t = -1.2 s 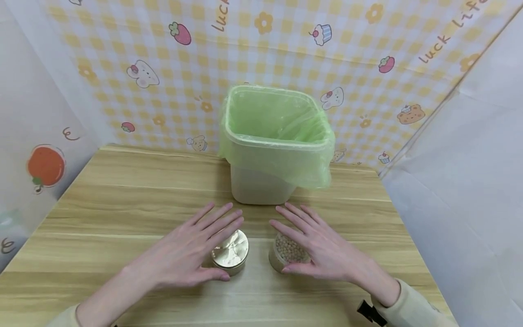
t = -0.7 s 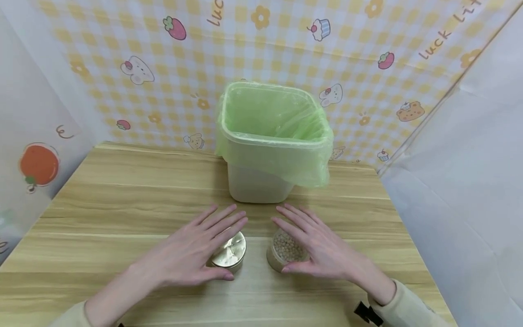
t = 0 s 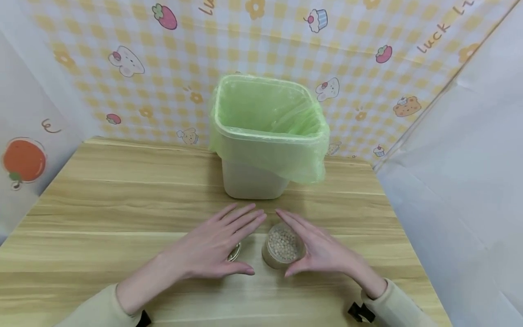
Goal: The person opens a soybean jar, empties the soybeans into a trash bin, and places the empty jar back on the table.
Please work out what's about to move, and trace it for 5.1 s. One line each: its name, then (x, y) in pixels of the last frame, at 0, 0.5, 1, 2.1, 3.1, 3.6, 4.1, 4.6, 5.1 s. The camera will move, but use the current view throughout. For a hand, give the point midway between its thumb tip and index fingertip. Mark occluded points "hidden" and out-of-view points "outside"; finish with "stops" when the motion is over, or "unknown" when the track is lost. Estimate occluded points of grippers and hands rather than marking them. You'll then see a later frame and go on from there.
clear plastic jar: (281, 247) (281, 247) (281, 247) (282, 249) (281, 233) (284, 232) (283, 251) (281, 246) (282, 233)
clear round plastic lid: (284, 243) (284, 243) (284, 243) (284, 244) (282, 229) (285, 227) (286, 244) (282, 240) (283, 229)
right hand: (279, 245) (281, 241) (280, 240) (283, 242) (279, 232) (280, 233) (281, 249) (277, 247) (279, 235)

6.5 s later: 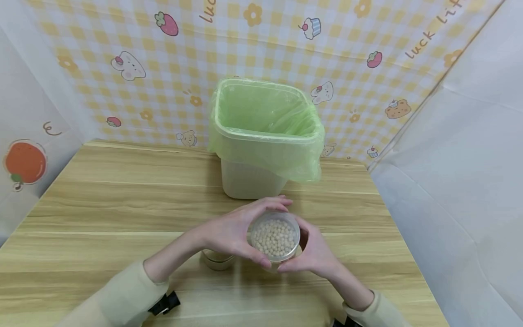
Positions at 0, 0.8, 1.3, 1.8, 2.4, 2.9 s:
clear plastic jar: (276, 242) (287, 226) (312, 222) (341, 210) (356, 190) (354, 171)
clear round plastic lid: (274, 236) (278, 218) (282, 219) (288, 227) (290, 259) (284, 271)
left hand: (278, 240) (281, 221) (283, 217) (286, 228) (286, 259) (279, 268)
right hand: (274, 243) (281, 228) (306, 225) (337, 212) (351, 189) (350, 171)

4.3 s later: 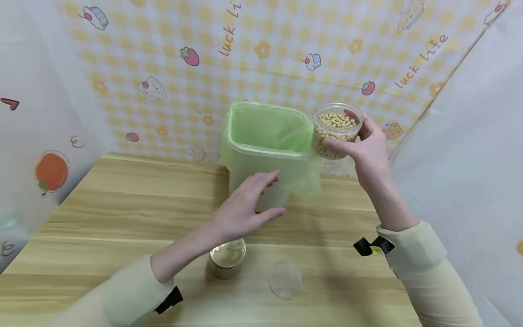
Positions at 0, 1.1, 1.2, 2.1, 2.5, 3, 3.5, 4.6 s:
clear plastic jar: hidden (314, 109) (313, 104) (302, 99) (293, 101) (288, 106) stops

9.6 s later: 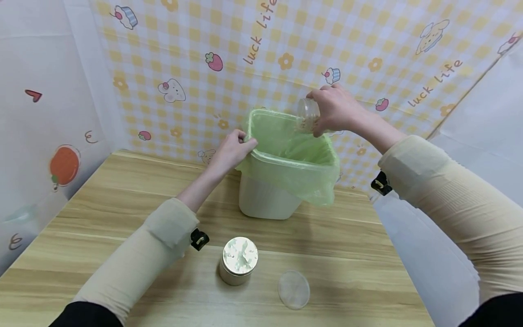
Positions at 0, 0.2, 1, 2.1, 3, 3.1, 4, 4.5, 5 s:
right hand: (309, 115) (308, 115) (308, 115) (310, 115) (312, 113) (312, 112) (306, 104) (304, 106) (313, 110)

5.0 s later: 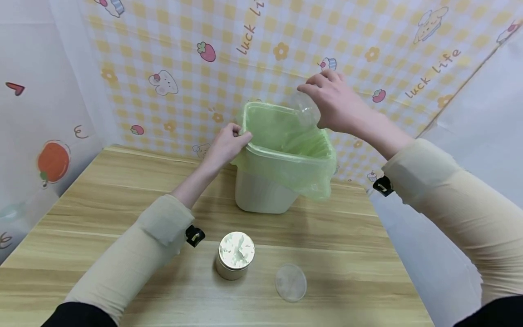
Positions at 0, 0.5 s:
clear plastic jar: (307, 107) (331, 109)
right hand: (309, 102) (325, 108)

